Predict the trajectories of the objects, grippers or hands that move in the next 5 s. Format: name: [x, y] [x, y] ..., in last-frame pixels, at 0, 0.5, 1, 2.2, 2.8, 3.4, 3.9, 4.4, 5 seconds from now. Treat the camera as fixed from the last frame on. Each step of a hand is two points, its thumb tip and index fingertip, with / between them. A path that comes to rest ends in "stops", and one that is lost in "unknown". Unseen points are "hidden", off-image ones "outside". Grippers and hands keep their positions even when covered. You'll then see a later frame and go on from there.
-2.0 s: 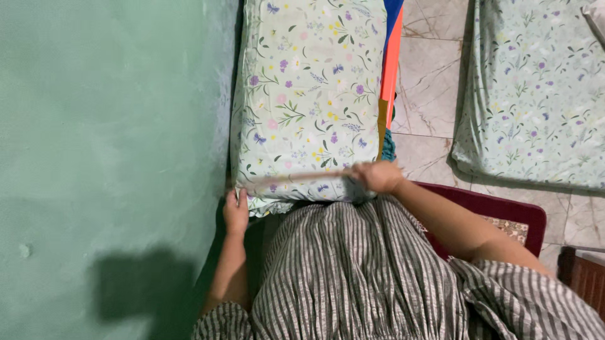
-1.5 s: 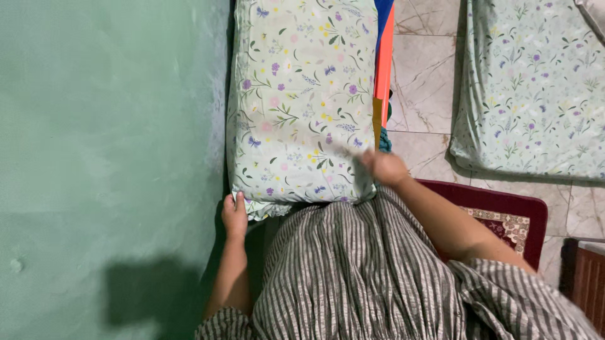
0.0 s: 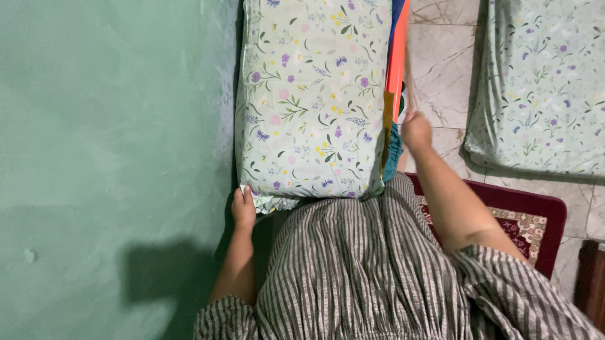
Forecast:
green floral pillow: [314, 96] [314, 96] [314, 93] [311, 86] [314, 92] [312, 70] [423, 67] [604, 82] outside
stick broom: [409, 80] [411, 61] [408, 103] [422, 98] [331, 94] [397, 119] [476, 118] [564, 116] outside
left hand: [248, 188]/[246, 190] [247, 187]/[245, 188] [276, 115]/[247, 111] [325, 138]/[298, 109] [269, 150]/[230, 143] [270, 101]/[243, 96] [402, 130]/[391, 119] [575, 146]/[560, 137] outside
right hand: [399, 114]/[401, 121] [403, 101]/[405, 109] [421, 147]/[422, 156] [423, 139]/[414, 150] [371, 135]/[373, 138] [414, 176]/[409, 177] [479, 161]/[472, 160] [571, 149]/[562, 150] outside/[602, 101]

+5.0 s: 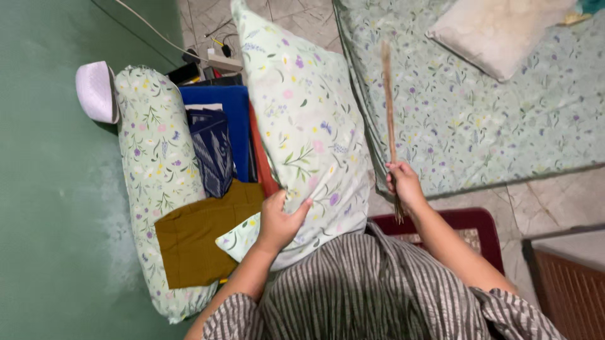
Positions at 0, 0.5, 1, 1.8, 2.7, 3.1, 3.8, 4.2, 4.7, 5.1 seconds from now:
green floral pillow: [307, 142] [287, 72] [259, 62] [284, 33] outside [356, 3] outside outside outside outside
stick broom: [391, 132] [221, 40] [109, 177] [177, 169] [177, 169] [177, 169] hidden hidden hidden hidden
left hand: [309, 201]/[299, 198] [299, 106]/[292, 101] [294, 102]/[288, 101] [288, 151]/[276, 146] [236, 38]/[216, 15] [270, 52]/[236, 30] outside outside outside outside
right hand: [392, 166]/[387, 167] [283, 62]/[272, 47] [160, 133]/[132, 121] [310, 0]/[297, 21] outside outside outside outside outside outside

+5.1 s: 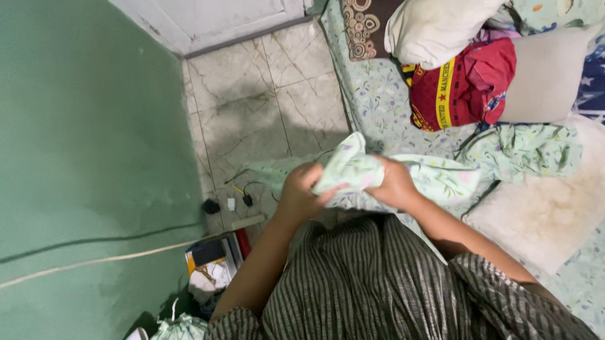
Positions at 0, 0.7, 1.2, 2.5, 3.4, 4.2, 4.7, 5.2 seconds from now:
green floral pillow: [364, 179] [431, 87] outside [530, 97] [498, 65] outside outside outside
left hand: [339, 191]/[318, 185] [266, 59]/[272, 59] outside [363, 54]/[380, 34] outside outside outside outside
right hand: [362, 190]/[358, 169] [553, 72]/[575, 39] outside [502, 94]/[530, 90] [531, 176]/[594, 190] [531, 146]/outside [552, 142]/outside [427, 55]/[559, 36]

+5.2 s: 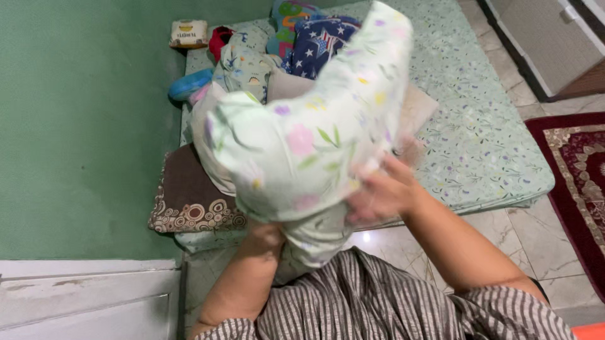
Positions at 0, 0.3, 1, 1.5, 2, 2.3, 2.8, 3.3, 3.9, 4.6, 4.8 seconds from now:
green floral pillow: [317, 146] [309, 152] [334, 169] [345, 218] [315, 228] [303, 252] [279, 273] [245, 244] [186, 166] [188, 165] [195, 171]
left hand: [293, 202]/[290, 173] [282, 186]/[273, 156] [346, 207]/[309, 144] [368, 224]/[350, 192] [373, 236]/[350, 220] [350, 242]/[335, 232] [243, 322]/[213, 286] [157, 322]/[154, 317] [56, 183]/[55, 165] [117, 237]/[119, 237] [138, 233]/[141, 228]
right hand: [374, 186]/[392, 112] [427, 90]/[419, 62] [337, 199]/[344, 181] [405, 193]/[406, 173] [382, 238]/[374, 200] [354, 244]/[337, 215] [290, 253]/[281, 242] [247, 205]/[239, 195] [195, 119]/[194, 119] [209, 197]/[206, 195] [211, 214]/[214, 213]

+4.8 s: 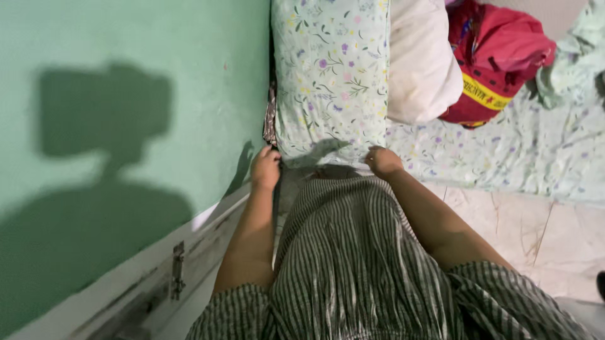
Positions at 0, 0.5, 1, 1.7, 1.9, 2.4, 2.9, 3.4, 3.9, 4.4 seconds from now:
large white pillow: [421, 61] [421, 61] [421, 61] [456, 30] [513, 34] [547, 92] [475, 110] outside outside outside
left hand: [274, 163]/[277, 157] [324, 139]/[322, 115] [367, 118]/[367, 93] [381, 145]/[371, 114] [409, 152]/[395, 106] [418, 156]/[417, 163] [445, 79]/[438, 63] [444, 11]/outside [546, 164]/[562, 124] [546, 122]/[560, 82]
right hand: [367, 163]/[367, 160] [375, 152]/[388, 138] [421, 109]/[421, 122] [445, 100]/[446, 88] [510, 99]/[516, 77] [582, 132]/[576, 102] outside outside/[600, 76] [546, 172]/[545, 158] [531, 106]/[539, 96]

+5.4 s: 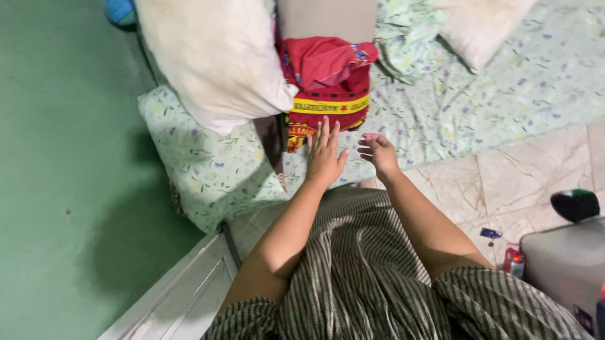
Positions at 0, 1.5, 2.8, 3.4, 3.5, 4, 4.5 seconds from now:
small stained white pillow: [482, 26] [482, 26] outside outside outside outside outside
green floral pillowcase: [408, 40] [408, 40] [412, 12] outside outside outside [528, 136]
left hand: [348, 152]/[337, 121] [437, 83]/[426, 57] [385, 51]/[372, 56] outside outside outside outside
right hand: [369, 139]/[364, 137] [499, 56]/[491, 56] [515, 11]/[523, 2] outside outside outside outside

